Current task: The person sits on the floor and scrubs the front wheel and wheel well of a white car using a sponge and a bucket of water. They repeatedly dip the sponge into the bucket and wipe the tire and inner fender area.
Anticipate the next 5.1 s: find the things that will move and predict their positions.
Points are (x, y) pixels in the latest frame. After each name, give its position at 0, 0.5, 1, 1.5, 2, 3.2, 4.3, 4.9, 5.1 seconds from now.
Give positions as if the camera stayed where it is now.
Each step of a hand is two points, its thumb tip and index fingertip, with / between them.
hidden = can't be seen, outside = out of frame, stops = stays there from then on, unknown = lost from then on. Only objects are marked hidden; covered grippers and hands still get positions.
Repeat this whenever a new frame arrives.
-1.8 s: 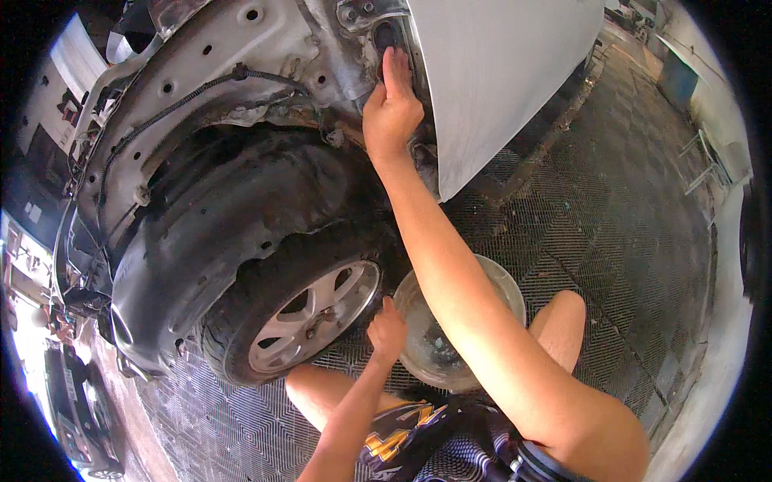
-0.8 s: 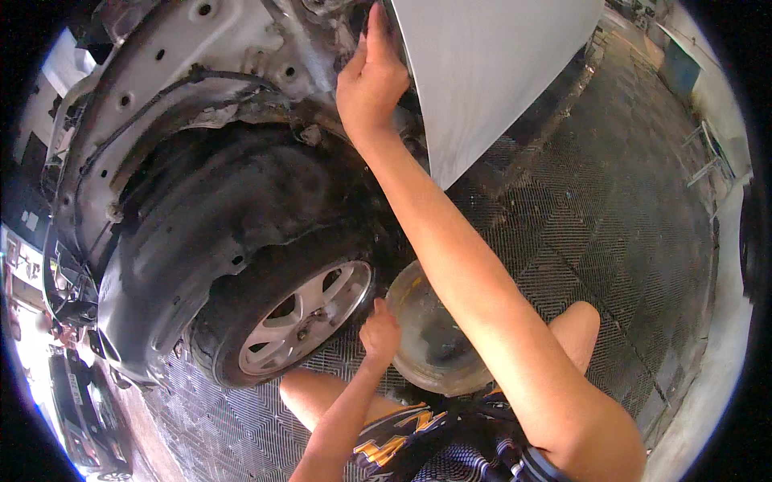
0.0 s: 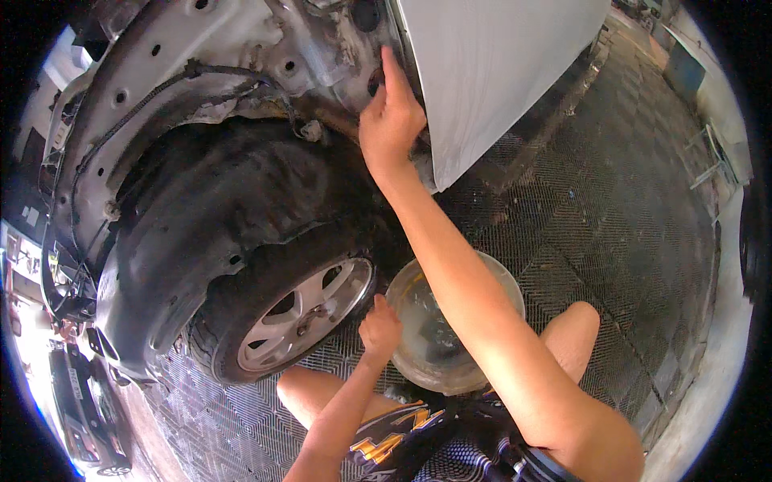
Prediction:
dark scrubbing sponge: hidden (440, 307) (405, 263) (385, 15) hidden hidden hidden (452, 319) (450, 316)
left hand: (392, 311)/(379, 299) (395, 310)/(384, 300) (418, 282)/(399, 271) (388, 55)/(387, 43) (418, 53)/(426, 36) (414, 62)/(412, 51) (419, 168)/(415, 147) (455, 311)/(453, 312) (417, 168)/(406, 161)
right hand: (383, 80)/(389, 41) (438, 305)/(439, 302) (417, 258)/(410, 258) (461, 232)/(470, 239) (466, 230)/(476, 243) stops

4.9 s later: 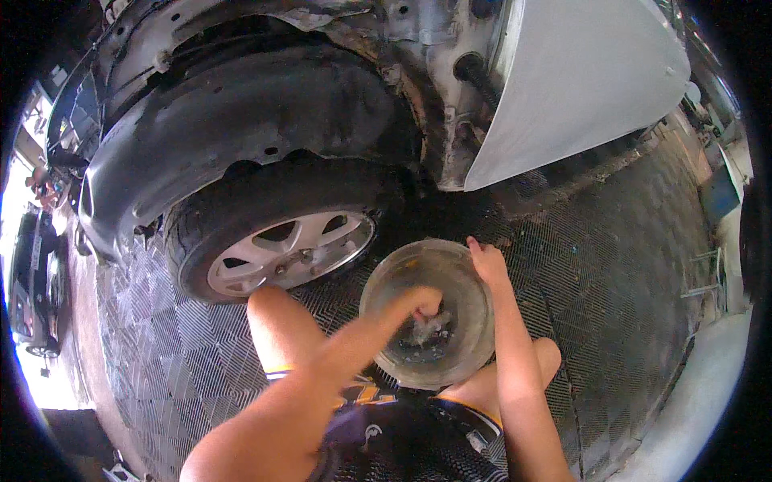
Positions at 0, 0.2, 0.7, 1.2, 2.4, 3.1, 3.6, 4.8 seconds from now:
dark scrubbing sponge: (425, 316) (424, 311) (423, 300) (421, 287) (465, 135) hidden hidden hidden
small black sanding block: hidden hidden hidden hidden (493, 213) hidden hidden (489, 164)
left hand: (431, 310)/(428, 310) (463, 154)/(455, 144) (486, 72)/(489, 61) (420, 288)/(415, 274) (466, 180)/(473, 153) (463, 117)/(475, 96) (457, 134)/(447, 128) (461, 132)/(479, 93)
right hand: (473, 238)/(475, 253) (473, 239)/(476, 255) (470, 235)/(475, 251) (454, 229)/(462, 225) (490, 216)/(499, 202) (456, 146)/(473, 132) (485, 65)/(501, 39) (485, 180)/(500, 160)

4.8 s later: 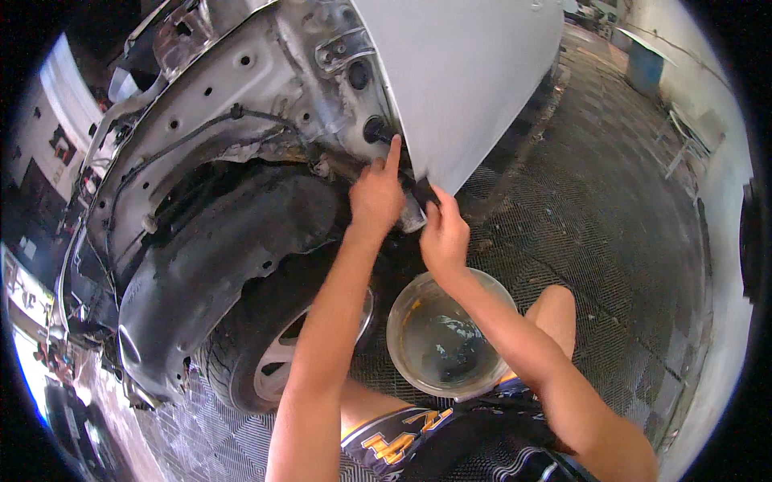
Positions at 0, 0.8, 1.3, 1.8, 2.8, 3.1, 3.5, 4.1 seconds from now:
dark scrubbing sponge: hidden (432, 266) (365, 90) hidden hidden hidden (416, 310) (411, 327)
small black sanding block: (426, 194) (439, 255) hidden hidden hidden hidden hidden hidden
left hand: (393, 182)/(390, 144) (425, 277)/(425, 260) (363, 118)/(372, 110) (382, 124)/(381, 121) (390, 120)/(391, 117) (381, 121)/(383, 115) (409, 315)/(406, 313) (415, 336)/(408, 337)
right hand: (430, 208)/(432, 186) (431, 255)/(430, 262) (376, 171)/(392, 129) (389, 190)/(395, 139) (394, 189)/(390, 141) (392, 190)/(386, 142) (415, 281)/(412, 268) (403, 172)/(381, 172)

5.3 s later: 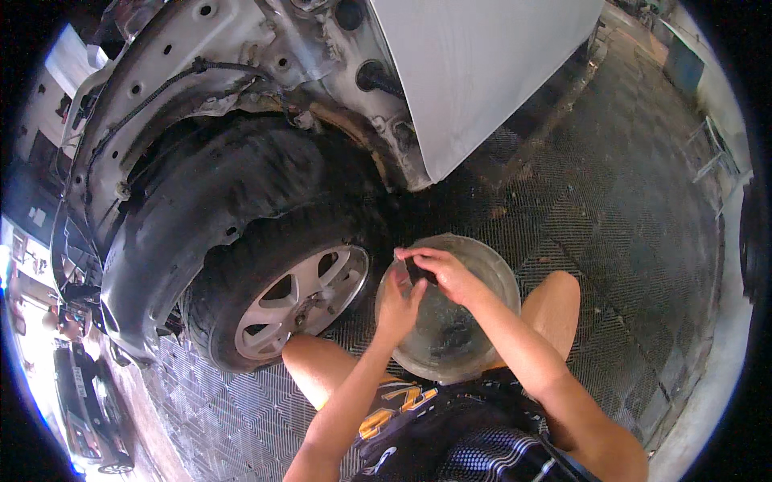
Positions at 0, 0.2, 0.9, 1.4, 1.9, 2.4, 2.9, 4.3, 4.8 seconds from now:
dark scrubbing sponge: (407, 271) (411, 231) hidden hidden (435, 305) (409, 248) (337, 137) (407, 291) (430, 289)
left hand: (424, 283)/(406, 266) (431, 240)/(419, 228) (362, 109)/(361, 103) (376, 119)/(373, 109) (428, 304)/(425, 299) (418, 257)/(414, 250) (362, 137)/(343, 132) (405, 315)/(403, 306) (432, 299)/(421, 294)
right hand: (417, 266)/(402, 260) (429, 229)/(410, 222) (442, 224)/(449, 240) (444, 223)/(450, 239) (440, 223)/(447, 238) (447, 215)/(448, 218) (436, 218)/(443, 227) (417, 285)/(420, 282) (417, 269)/(425, 275)

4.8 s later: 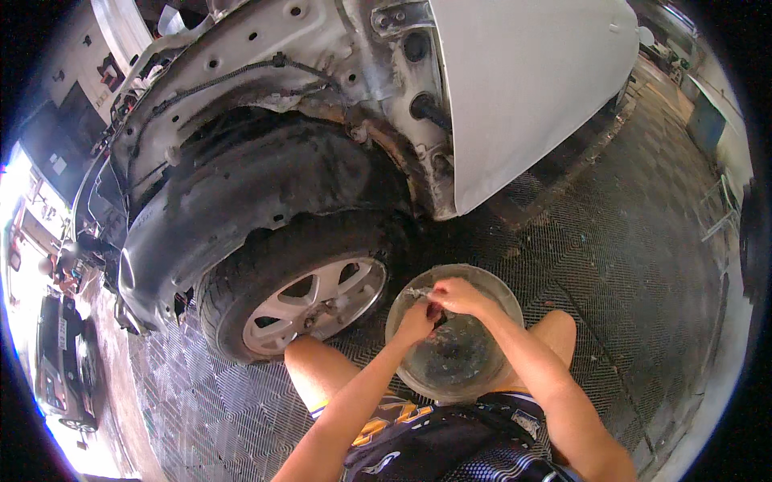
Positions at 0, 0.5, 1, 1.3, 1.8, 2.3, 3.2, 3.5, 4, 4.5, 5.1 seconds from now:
dark scrubbing sponge: (437, 316) (438, 333) (347, 60) (361, 83) (350, 49) (384, 75) (402, 261) (424, 150) (428, 70) (421, 109) (419, 83)
left hand: (438, 325)/(428, 319) (434, 337)/(432, 330) (359, 72)/(356, 59) (359, 81)/(367, 72) (358, 70)/(356, 61) (388, 82)/(379, 72) (401, 269)/(396, 260) (411, 296)/(399, 276) (428, 312)/(413, 287) (434, 317)/(414, 288) (435, 318)/(417, 286)
right hand: (429, 293)/(436, 301) (448, 259)/(462, 267) (443, 266)/(454, 270) (445, 264)/(455, 268) (446, 264)/(456, 269) (444, 265)/(454, 265) (425, 249)/(406, 251) (415, 150)/(422, 147) (408, 64)/(421, 62) (409, 87)/(419, 87) (412, 66)/(425, 70)

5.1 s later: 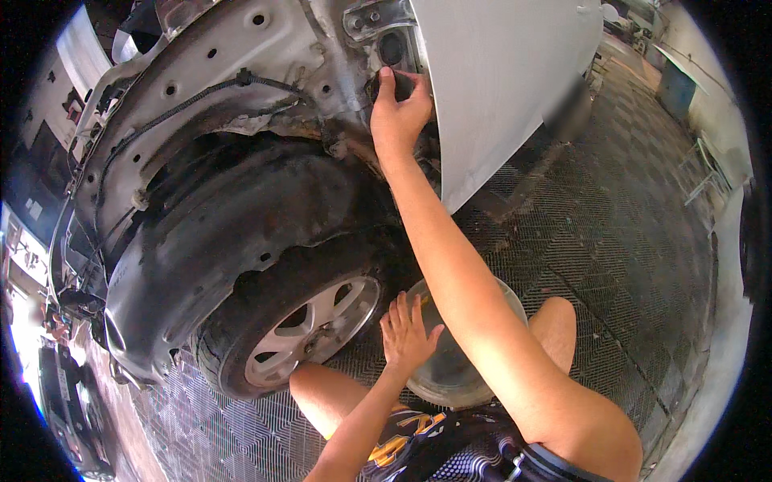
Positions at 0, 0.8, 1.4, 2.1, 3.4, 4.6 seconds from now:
dark scrubbing sponge: (401, 86) (424, 77) (402, 94) (402, 93) (407, 178) (393, 117)
right hand: (393, 67)/(405, 70) (409, 66)/(420, 70) (392, 78)/(406, 77) (401, 76)/(409, 79) (395, 170)/(403, 167) (374, 111)/(389, 108)

